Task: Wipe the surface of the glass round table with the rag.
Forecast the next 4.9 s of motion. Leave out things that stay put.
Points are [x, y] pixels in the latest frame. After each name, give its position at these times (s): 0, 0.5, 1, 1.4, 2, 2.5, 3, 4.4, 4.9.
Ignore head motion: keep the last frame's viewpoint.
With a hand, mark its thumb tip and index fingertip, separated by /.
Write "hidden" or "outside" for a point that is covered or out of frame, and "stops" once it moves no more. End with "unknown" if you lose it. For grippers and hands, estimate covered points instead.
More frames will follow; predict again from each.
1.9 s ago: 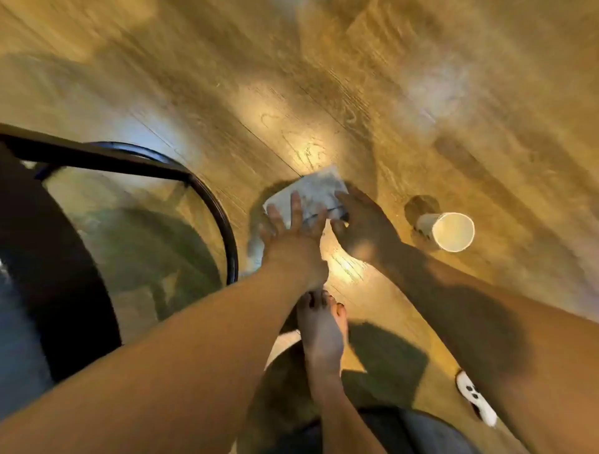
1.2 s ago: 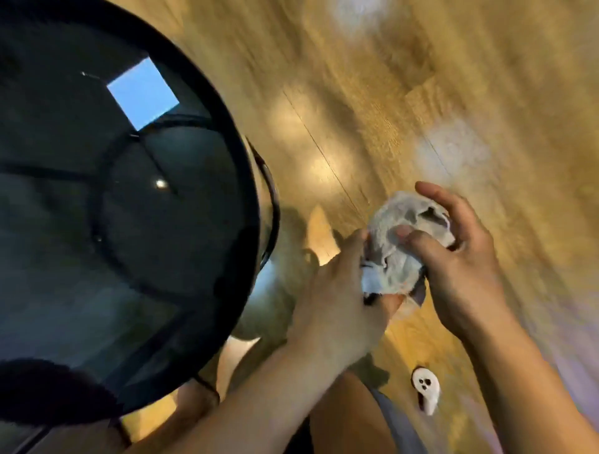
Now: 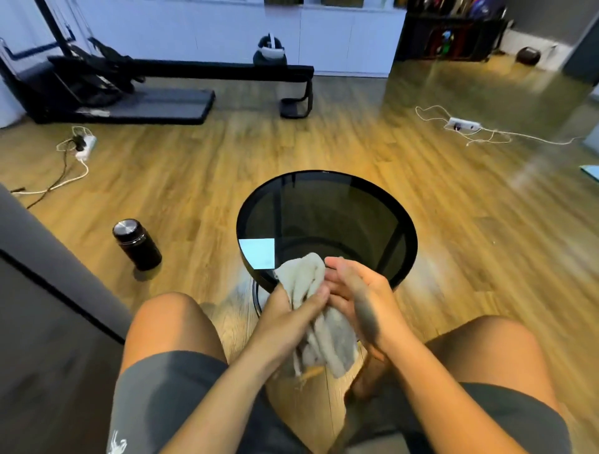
light grey cloth rag: [316, 314] [358, 280] [353, 277] [352, 245] [345, 188] [355, 248] [354, 231] [318, 219] [323, 175]
left hand: [322, 283]/[322, 278] [336, 269]/[336, 268] [317, 270]/[310, 249] [317, 274]/[311, 254] [319, 276]/[311, 255] [298, 245]/[287, 230] [290, 245]/[276, 224] [291, 244]/[282, 227] [289, 244]/[282, 231]
right hand: [329, 270]/[323, 263] [357, 273]/[365, 253] [340, 271]/[352, 258] [343, 233]/[347, 220] [340, 178]/[334, 181] [348, 258]/[352, 248] [351, 234]/[354, 223] [316, 215]/[320, 208] [321, 174]/[326, 169]

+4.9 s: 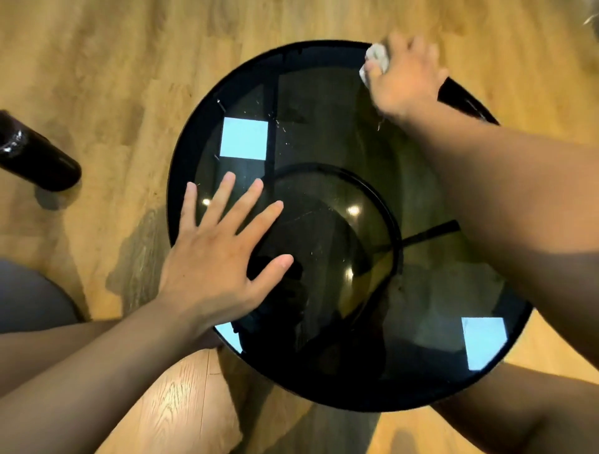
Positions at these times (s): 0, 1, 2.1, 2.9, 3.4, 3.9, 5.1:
light grey cloth rag: [377, 62] [320, 73] [262, 219] [259, 275] [256, 315] [258, 64] [301, 55]
left hand: [287, 252]/[275, 203] [277, 241]/[267, 189] [240, 212]/[227, 158] [199, 205]/[193, 149] [173, 169]/[169, 135] [225, 187]/[199, 139] [277, 221]/[266, 171]
right hand: [377, 60]/[388, 48] [312, 63]/[317, 52] [249, 213]/[256, 193] [203, 211]/[207, 197] [244, 321]/[241, 294] [252, 43]/[266, 44] [308, 55]/[314, 69]

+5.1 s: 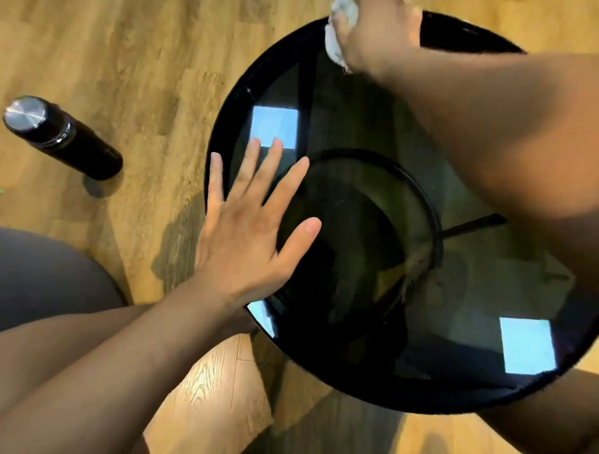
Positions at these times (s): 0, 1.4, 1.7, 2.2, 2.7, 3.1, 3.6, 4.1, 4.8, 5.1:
light grey cloth rag: [341, 30] [402, 26] [404, 231] [410, 174] [444, 60] [447, 369] [463, 79] [477, 143] [510, 97] [501, 50]
left hand: [312, 215]/[301, 160] [357, 210]/[350, 166] [357, 209]/[351, 166] [358, 213]/[348, 166] [358, 216]/[346, 170] [356, 214]/[343, 168] [355, 218]/[342, 169] [358, 218]/[344, 171] [360, 215]/[342, 170] [358, 213]/[344, 172]
right hand: [349, 29]/[354, 45] [408, 8]/[416, 4] [395, 229]/[397, 211] [411, 146]/[414, 128] [443, 52]/[454, 42] [432, 373]/[435, 347] [465, 60]/[474, 45] [473, 141]/[482, 130] [511, 73]/[522, 57] [508, 33]/[510, 17]

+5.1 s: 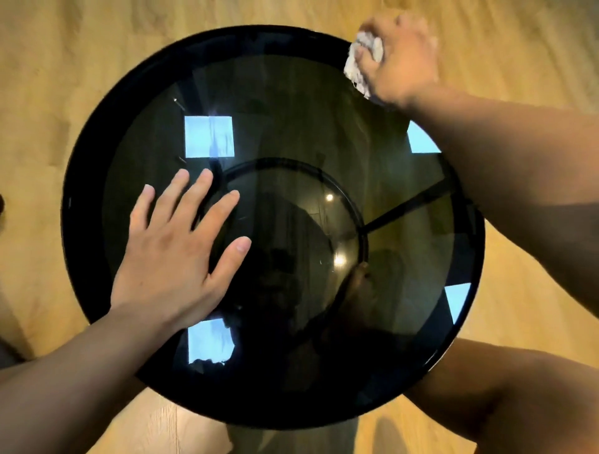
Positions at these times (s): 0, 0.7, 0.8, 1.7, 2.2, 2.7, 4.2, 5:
light grey cloth rag: [364, 64] [320, 382] [301, 412] [237, 360] [205, 334] [145, 224] [167, 82] [339, 297]
left hand: [239, 237]/[228, 195] [281, 321]/[291, 284] [294, 381]/[313, 327] [194, 328]/[210, 317] [144, 284]/[143, 263] [88, 258]/[23, 202] [157, 228]/[123, 170] [146, 228]/[113, 169]
right hand: [363, 49]/[366, 34] [304, 363]/[307, 332] [272, 354]/[269, 316] [217, 361]/[208, 403] [181, 266]/[183, 226] [145, 241]/[135, 196] [145, 98]/[133, 56] [331, 338]/[326, 289]

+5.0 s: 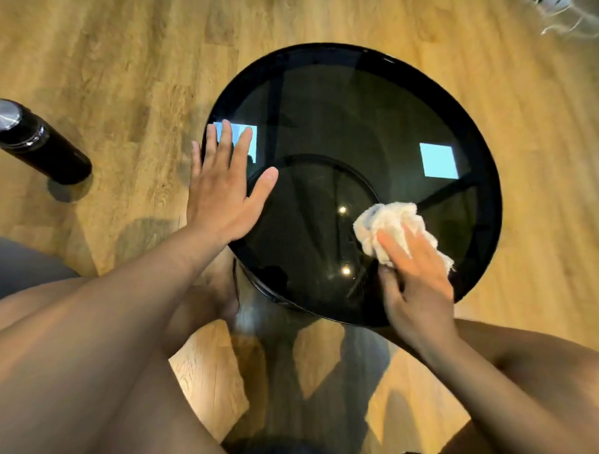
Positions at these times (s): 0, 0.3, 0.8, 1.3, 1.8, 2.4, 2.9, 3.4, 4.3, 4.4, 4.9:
light grey cloth rag: [395, 236] [284, 242] [332, 252] [457, 170] [281, 199] [279, 183] [286, 50] [481, 194] [283, 296] [289, 303] [265, 272]
left hand: [267, 168]/[242, 129] [261, 163]/[242, 130] [248, 155]/[230, 122] [244, 154]/[230, 127] [238, 159]/[234, 134] [238, 153]/[236, 126] [275, 172]/[260, 133] [277, 170]/[259, 136] [349, 341]/[322, 298] [372, 355]/[323, 301] [291, 295]/[237, 279]
right hand: [387, 265]/[384, 232] [316, 279]/[302, 251] [323, 296]/[312, 261] [447, 188]/[436, 168] [291, 233]/[280, 205] [245, 195]/[238, 182] [312, 69]/[295, 46] [479, 221]/[475, 201] [297, 311]/[292, 266] [315, 323]/[302, 272] [250, 279]/[260, 250]

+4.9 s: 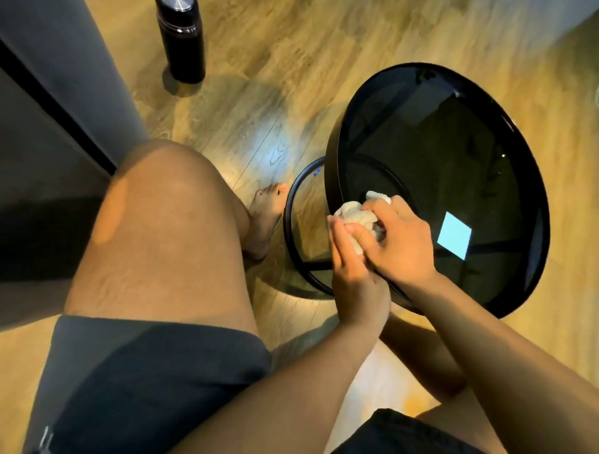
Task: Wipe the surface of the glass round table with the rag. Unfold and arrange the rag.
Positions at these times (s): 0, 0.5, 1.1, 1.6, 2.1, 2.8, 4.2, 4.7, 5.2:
light grey cloth rag: [359, 221] [348, 118] [365, 246] [347, 156] [337, 116] [391, 93] [523, 264] [451, 312] [455, 311]
left hand: [370, 249]/[335, 215] [342, 127]/[334, 114] [365, 264]/[353, 223] [341, 171]/[342, 138] [332, 135]/[323, 126] [362, 131]/[337, 113] [391, 163]/[374, 129] [408, 241]/[394, 200] [386, 281]/[387, 242]
right hand: [351, 218]/[360, 204] [336, 107]/[356, 114] [364, 237]/[375, 236] [354, 128]/[372, 137] [341, 148]/[333, 128] [370, 68]/[369, 82] [558, 252]/[544, 281] [449, 312]/[422, 327] [449, 310]/[439, 321]

